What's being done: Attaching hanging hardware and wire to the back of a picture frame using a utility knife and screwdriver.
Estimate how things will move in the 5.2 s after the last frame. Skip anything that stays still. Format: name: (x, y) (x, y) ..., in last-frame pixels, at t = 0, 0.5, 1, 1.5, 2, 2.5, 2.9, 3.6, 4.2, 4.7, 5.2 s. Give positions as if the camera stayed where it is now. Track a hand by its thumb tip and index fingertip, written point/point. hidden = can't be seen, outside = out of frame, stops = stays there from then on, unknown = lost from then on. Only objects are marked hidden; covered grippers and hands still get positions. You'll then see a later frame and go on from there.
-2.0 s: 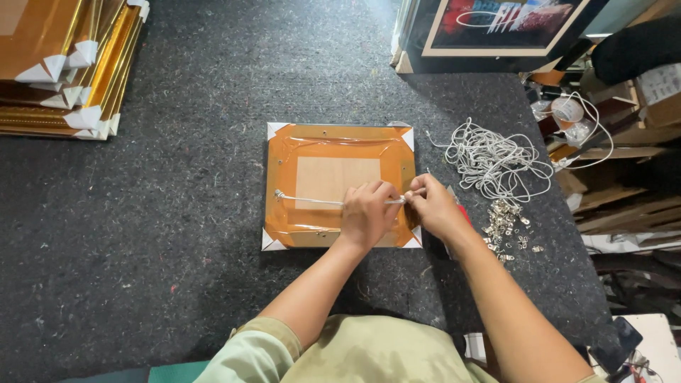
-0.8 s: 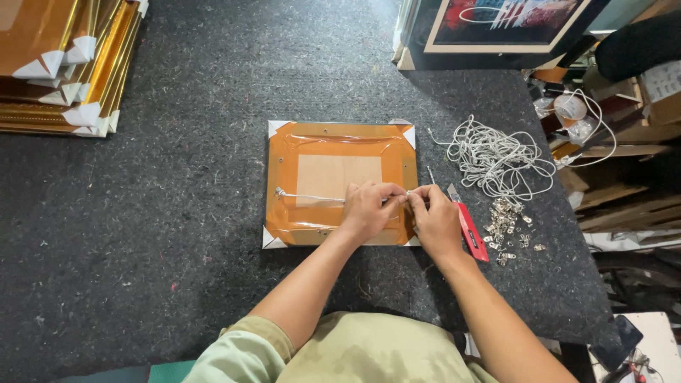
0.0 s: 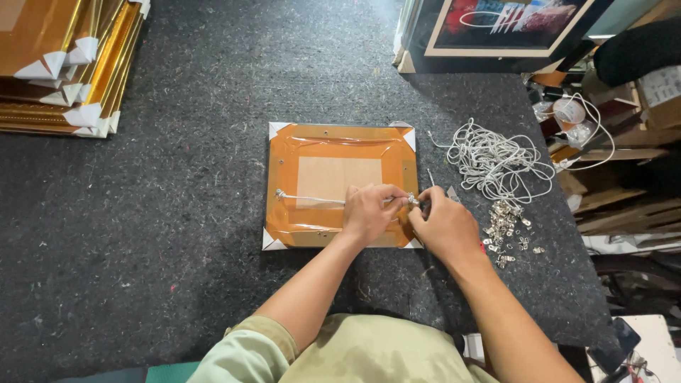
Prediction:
small silver picture frame with taped back: (342, 186) (342, 186) (342, 186) (342, 186) (342, 186) (340, 188) (338, 189) (336, 193) stops
short white hanging cord: (340, 201) (340, 202) (341, 201) (341, 201) (338, 204) (344, 225) (343, 224) (344, 234) (341, 239) (342, 244) (338, 233)
left hand: (406, 199)/(407, 197) (405, 201)/(406, 203) (403, 200)/(400, 203) (402, 200)/(398, 204) (395, 214)/(392, 210) (340, 256)/(342, 226) (339, 255)/(339, 226) (334, 254)/(339, 235) (332, 257)/(335, 242) (327, 256)/(339, 244) (288, 246)/(264, 216)
right hand: (416, 211)/(422, 203) (413, 208)/(419, 224) (417, 195)/(425, 208) (421, 193)/(433, 200) (440, 204)/(423, 216) (408, 232)/(407, 212) (406, 233)/(406, 212) (406, 234)/(406, 214) (406, 237)/(406, 217) (408, 235)/(408, 216) (414, 236)/(416, 215)

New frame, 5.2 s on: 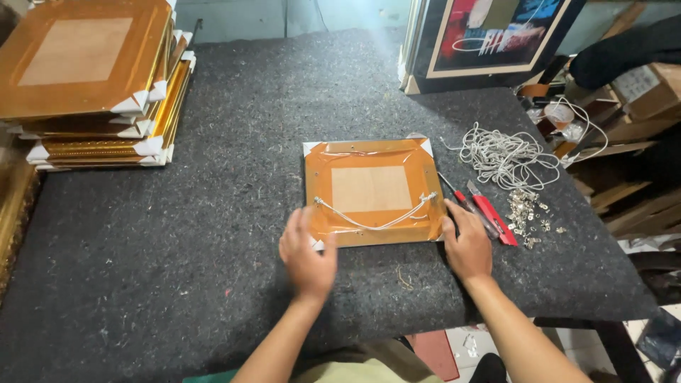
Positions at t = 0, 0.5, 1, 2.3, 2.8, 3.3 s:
small silver picture frame with taped back: (371, 191) (376, 187) (391, 154) (79, 302) (68, 296) (58, 297)
left hand: (336, 236)/(314, 209) (320, 244)/(294, 214) (320, 177)/(310, 164) (37, 376)/outside (42, 325)/outside (297, 206)/(266, 183)
right hand: (447, 219)/(445, 202) (470, 204)/(458, 194) (497, 130)/(476, 128) unknown

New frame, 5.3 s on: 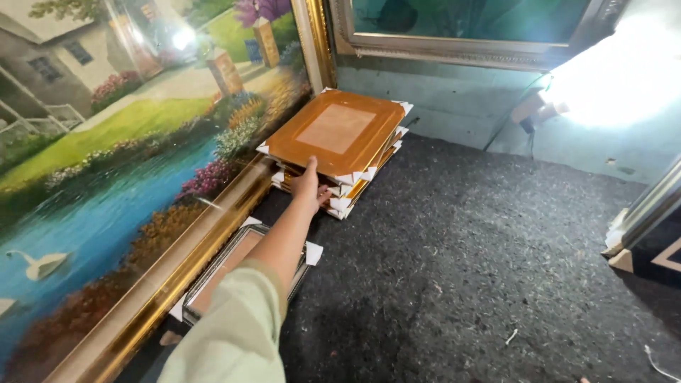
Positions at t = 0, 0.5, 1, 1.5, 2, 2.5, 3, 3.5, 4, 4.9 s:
large picture frame with orange taped back: (336, 128) (324, 123) (440, 236) (488, 332) (485, 327) (487, 329) stops
left hand: (313, 157)/(307, 179) (304, 144)/(297, 146) (372, 268)/(367, 252) (414, 324)/(416, 314) (411, 306)/(404, 324) (385, 303)/(394, 302) (369, 318)/(394, 332) (489, 327)/(507, 369) (563, 378)/outside outside

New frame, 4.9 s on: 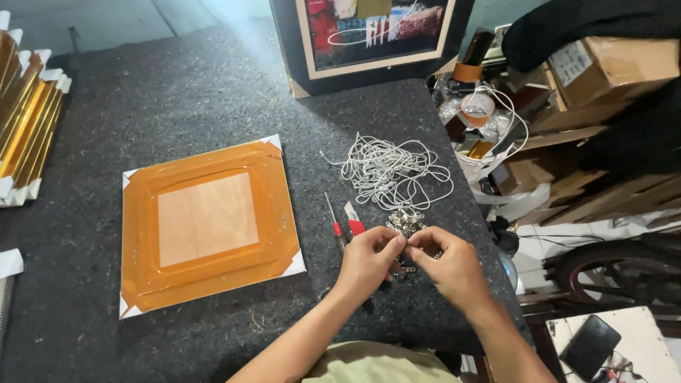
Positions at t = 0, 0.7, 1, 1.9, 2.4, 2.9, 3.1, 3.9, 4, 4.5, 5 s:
small metal hanger plate: (405, 240) (381, 254) (381, 258) (389, 256) (387, 252) (396, 254) (397, 254) (400, 255) (400, 255) (403, 258) (396, 255)
left hand: (404, 241)/(404, 242) (378, 253)/(379, 253) (376, 257)/(379, 259) (387, 264)/(384, 256) (381, 254)/(380, 254) (392, 258)/(388, 253) (393, 257)/(389, 254) (396, 258)/(396, 259) (397, 258)/(396, 257) (399, 263)/(394, 260) (390, 260)/(390, 257)
right hand: (406, 252)/(407, 242) (410, 276)/(412, 273) (408, 276)/(407, 269) (403, 259)/(400, 238) (390, 266)/(388, 242) (397, 263)/(401, 248) (399, 264)/(401, 249) (400, 264)/(399, 257) (402, 263)/(400, 259) (409, 259)/(406, 268) (408, 257)/(396, 255)

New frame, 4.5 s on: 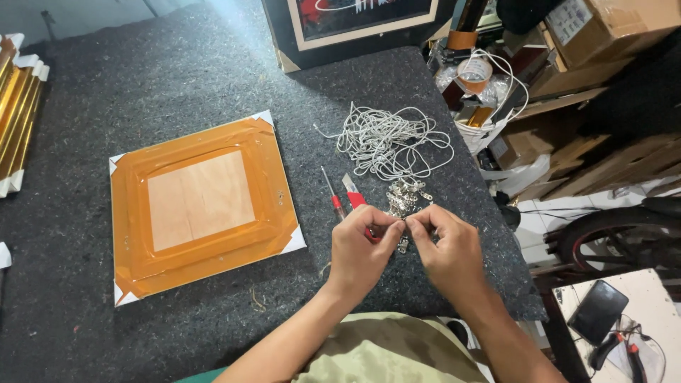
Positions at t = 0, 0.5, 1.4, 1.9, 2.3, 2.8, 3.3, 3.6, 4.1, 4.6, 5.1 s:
small metal hanger plate: (404, 219) (397, 217) (380, 215) (372, 212) (373, 211) (377, 215) (379, 218) (376, 216) (384, 214) stops
left hand: (401, 224)/(395, 222) (391, 222)/(391, 220) (376, 219)/(376, 224) (368, 219)/(367, 223) (366, 216)/(367, 222) (370, 218)/(371, 224) (372, 221)/(374, 224) (371, 220)/(372, 224) (379, 216)/(380, 219) (380, 217)/(381, 220) (384, 219)/(383, 222)
right hand: (411, 218)/(408, 229) (410, 217)/(397, 218) (429, 205)/(422, 206) (409, 229)/(412, 224) (411, 221)/(415, 221) (421, 215)/(428, 210) (410, 210)/(411, 202) (410, 206)/(411, 203) (421, 211)/(414, 213) (399, 215)/(394, 217) (400, 216)/(397, 218)

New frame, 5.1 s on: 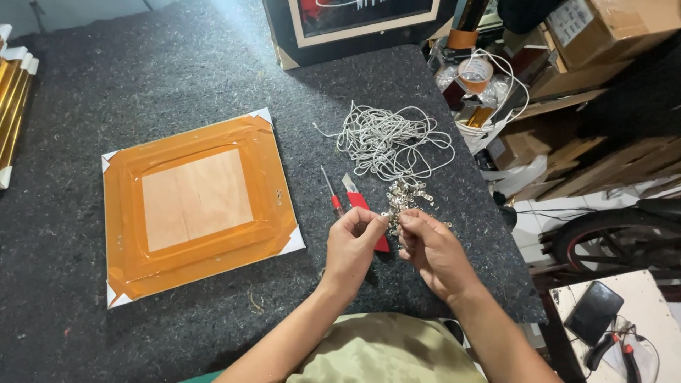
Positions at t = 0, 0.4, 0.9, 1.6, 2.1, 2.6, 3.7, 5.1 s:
right hand: (403, 218)/(399, 220) (402, 221)/(398, 222) (399, 222)/(395, 223) (413, 209)/(417, 203) (416, 202)/(420, 207) (422, 202)/(422, 192) (400, 221)/(396, 211) (386, 232)/(390, 215)

